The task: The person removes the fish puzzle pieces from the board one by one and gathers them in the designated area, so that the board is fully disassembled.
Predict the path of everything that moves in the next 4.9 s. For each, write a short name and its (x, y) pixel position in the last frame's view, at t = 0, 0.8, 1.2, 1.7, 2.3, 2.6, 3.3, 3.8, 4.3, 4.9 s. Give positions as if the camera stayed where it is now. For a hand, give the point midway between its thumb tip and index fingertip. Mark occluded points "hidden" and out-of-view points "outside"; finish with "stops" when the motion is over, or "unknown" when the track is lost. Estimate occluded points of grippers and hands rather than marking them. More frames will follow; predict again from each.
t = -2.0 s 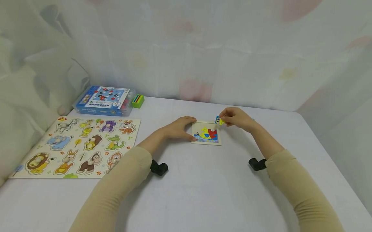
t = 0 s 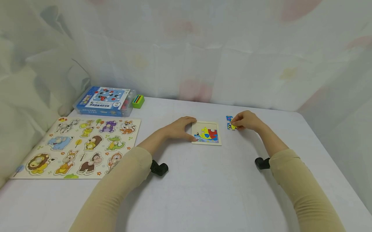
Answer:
right hand: (230, 124) (229, 123) (225, 118) (210, 124) (202, 132) stops

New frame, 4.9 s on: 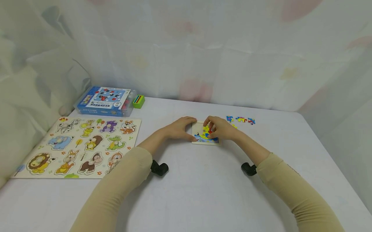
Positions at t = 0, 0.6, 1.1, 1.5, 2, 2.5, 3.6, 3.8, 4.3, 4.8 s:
yellow fish-body puzzle piece: (206, 131) (207, 130) (207, 129) (218, 121) (232, 120) (237, 125) (240, 127) stops
right hand: (202, 131) (202, 130) (204, 126) (214, 118) (230, 117) (236, 121) (239, 125) (239, 123) (222, 123) (210, 131)

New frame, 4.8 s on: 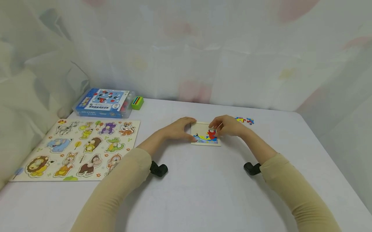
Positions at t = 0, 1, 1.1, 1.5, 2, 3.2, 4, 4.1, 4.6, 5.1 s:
red fish-tail puzzle piece: (212, 133) (213, 134) (213, 134) (213, 134) (212, 133) (222, 126) (239, 125) (242, 125) (249, 126) (250, 128)
left hand: (193, 130) (208, 131) stops
right hand: (209, 132) (210, 134) (210, 134) (210, 134) (210, 131) (218, 122) (236, 122) (239, 122) (246, 123) (247, 125)

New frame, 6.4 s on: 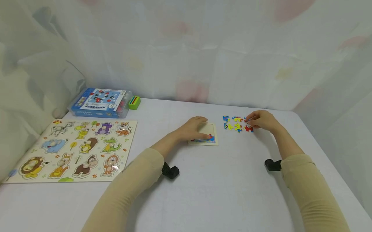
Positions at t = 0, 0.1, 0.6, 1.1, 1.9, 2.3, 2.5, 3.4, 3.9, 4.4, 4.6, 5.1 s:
left hand: (205, 128) (203, 128) (192, 127) (189, 131) unknown
right hand: (243, 122) (241, 121) (218, 123) (201, 129) (193, 137) (192, 138) (192, 138) (192, 137) (193, 137) (192, 134) (191, 133) (197, 130)

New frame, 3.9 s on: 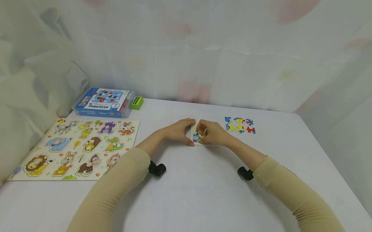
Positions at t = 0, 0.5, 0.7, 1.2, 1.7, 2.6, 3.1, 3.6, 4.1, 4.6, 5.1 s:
blue corner puzzle piece: (196, 137) (196, 137) (197, 136) (202, 134) (215, 131) (228, 135) stops
right hand: (195, 137) (194, 134) (193, 133) (199, 131) (213, 128) (226, 130) (228, 132) (228, 133) (227, 132) (226, 128) (219, 128)

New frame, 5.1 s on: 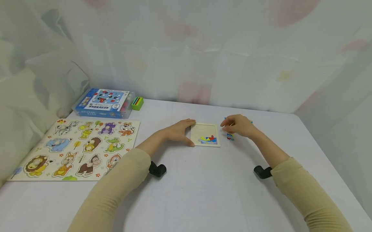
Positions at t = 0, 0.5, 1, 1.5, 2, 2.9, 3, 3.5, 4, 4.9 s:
right hand: (219, 128) (210, 132) (204, 137) (203, 140) (202, 141) (203, 140) (203, 140) (203, 140) (203, 139) (205, 135)

